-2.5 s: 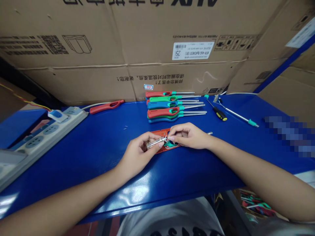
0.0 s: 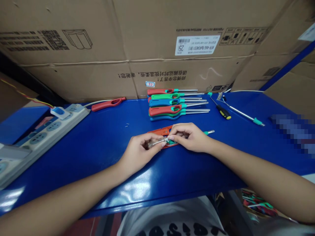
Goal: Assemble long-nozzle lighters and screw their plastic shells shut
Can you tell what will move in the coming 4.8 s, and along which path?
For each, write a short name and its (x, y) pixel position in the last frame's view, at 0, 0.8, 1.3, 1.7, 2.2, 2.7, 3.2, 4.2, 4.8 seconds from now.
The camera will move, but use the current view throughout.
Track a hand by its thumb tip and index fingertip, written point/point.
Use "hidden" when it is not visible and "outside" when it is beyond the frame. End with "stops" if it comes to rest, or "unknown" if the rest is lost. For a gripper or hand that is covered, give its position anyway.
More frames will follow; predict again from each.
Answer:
left hand: (166, 144)/(165, 142) (165, 142)/(166, 139) (166, 143)/(167, 141) (165, 141)/(165, 139) (166, 141)/(166, 141) (159, 145)/(161, 143) (158, 149)/(158, 148) (161, 149)/(163, 148) (158, 150)/(163, 149)
right hand: (168, 138)/(170, 141) (169, 136)/(172, 138) (168, 138)/(171, 139) (168, 134)/(171, 136) (166, 138)/(171, 138) (170, 124)/(171, 130) (171, 124)/(171, 130) (167, 144)/(164, 145) (170, 145)/(167, 147)

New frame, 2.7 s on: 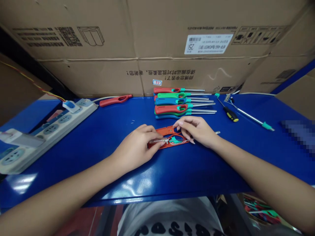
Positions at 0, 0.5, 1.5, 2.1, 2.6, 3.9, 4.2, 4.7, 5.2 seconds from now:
left hand: (163, 143)/(166, 142) (163, 146)/(162, 146) (165, 147)/(168, 146) (163, 148)/(167, 147) (163, 147)/(166, 142) (163, 149)/(176, 146) stops
right hand: (176, 122)/(176, 129) (177, 123)/(176, 129) (172, 142)/(169, 143) (175, 144)/(171, 145) (188, 136)/(186, 135) (184, 142)/(183, 143) (184, 142)/(183, 143) (186, 141)/(183, 142) (181, 142)/(180, 144)

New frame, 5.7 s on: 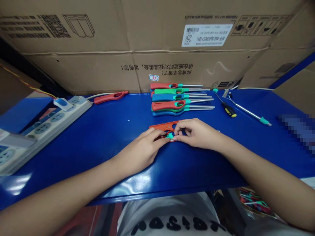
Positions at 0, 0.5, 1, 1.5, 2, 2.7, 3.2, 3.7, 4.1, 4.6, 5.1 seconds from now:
orange plastic shell cover half: (166, 126) (166, 126) (167, 126) (169, 124) (168, 121) (159, 114) (161, 117) (163, 118) (163, 119) (163, 119) (164, 122)
left hand: (161, 144)/(173, 140) (162, 145)/(171, 141) (160, 144)/(169, 140) (160, 143)/(171, 140) (163, 142)/(169, 137) (153, 127)/(147, 132) (162, 135)/(148, 135) (160, 136)/(148, 136) stops
right hand: (173, 139)/(177, 138) (173, 139)/(177, 137) (181, 125)/(178, 128) (182, 127)/(181, 128) (182, 120)/(181, 121) (182, 128)/(184, 130) (182, 136)/(182, 137) (180, 137)/(183, 138) (180, 136)/(182, 138) stops

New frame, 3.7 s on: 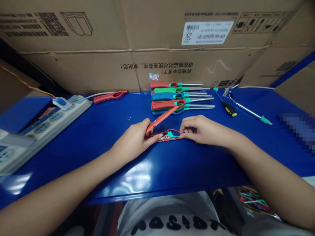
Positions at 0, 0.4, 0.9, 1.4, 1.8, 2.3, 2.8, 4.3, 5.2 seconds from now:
orange plastic shell cover half: (163, 117) (163, 118) (163, 118) (165, 122) (165, 122) (167, 128) (166, 133) (166, 135) (167, 129)
left hand: (160, 136)/(148, 135) (160, 136)/(149, 135) (161, 136)/(149, 136) (161, 137)/(150, 137) (161, 138)/(150, 137) (164, 138)/(153, 135) (160, 142)/(158, 133) (158, 143)/(158, 135) (161, 137)/(156, 133)
right hand: (180, 136)/(183, 137) (180, 136)/(182, 137) (179, 136)/(179, 137) (181, 136)/(180, 138) (179, 136)/(179, 139) (181, 127)/(180, 122) (185, 136)/(184, 135) (185, 138)/(188, 137) (181, 131)/(187, 131)

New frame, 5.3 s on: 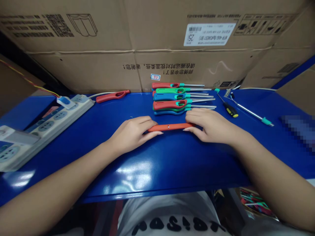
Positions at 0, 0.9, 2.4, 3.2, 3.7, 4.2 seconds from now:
orange long-nozzle lighter body: (171, 127) (170, 133) (167, 134) (168, 134) (167, 131) (169, 129)
orange plastic shell cover half: (169, 126) (169, 131) (165, 134) (166, 133) (165, 130) (167, 129)
left hand: (162, 134)/(158, 129) (164, 137)/(162, 136) (165, 129)/(163, 140) (167, 141)/(170, 128) (162, 137)/(169, 127) (161, 137)/(162, 133)
right hand: (185, 129)/(191, 129) (178, 134)/(181, 132) (175, 136)/(171, 132) (175, 135)/(173, 130) (183, 127)/(181, 127) (178, 131)/(176, 126)

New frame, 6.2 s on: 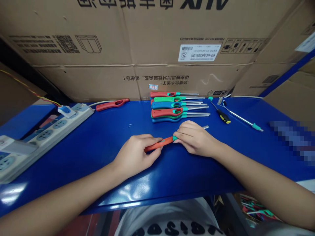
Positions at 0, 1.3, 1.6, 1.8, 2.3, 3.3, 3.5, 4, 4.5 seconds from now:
orange long-nozzle lighter body: (164, 143) (171, 142) (171, 142) (171, 141) (175, 143) (175, 149) (180, 149) stops
orange plastic shell cover half: (162, 143) (168, 141) (169, 141) (169, 141) (172, 143) (173, 149) (178, 149) stops
black and yellow screwdriver: (222, 116) (222, 116) (222, 116) (222, 116) (236, 101) (146, 121) (166, 108) (183, 106) (179, 110)
tiny silver screw: (129, 127) (129, 127) (129, 127) (129, 127) (129, 127) (129, 127) (144, 123) (160, 128) (158, 134)
left hand: (160, 147)/(165, 144) (158, 146)/(159, 137) (156, 147)/(162, 137) (156, 146)/(162, 137) (160, 147)/(167, 139) (165, 157)/(172, 148) (168, 158)/(173, 148) (164, 141)/(163, 129) (161, 136)/(161, 135)
right hand: (176, 140)/(173, 138) (189, 132)/(193, 134) (214, 108)/(222, 111) (217, 104)/(227, 110) (228, 103)/(230, 101) (150, 122)/(150, 118) (179, 94)/(177, 102) (198, 83)/(188, 100) (190, 89)/(184, 103)

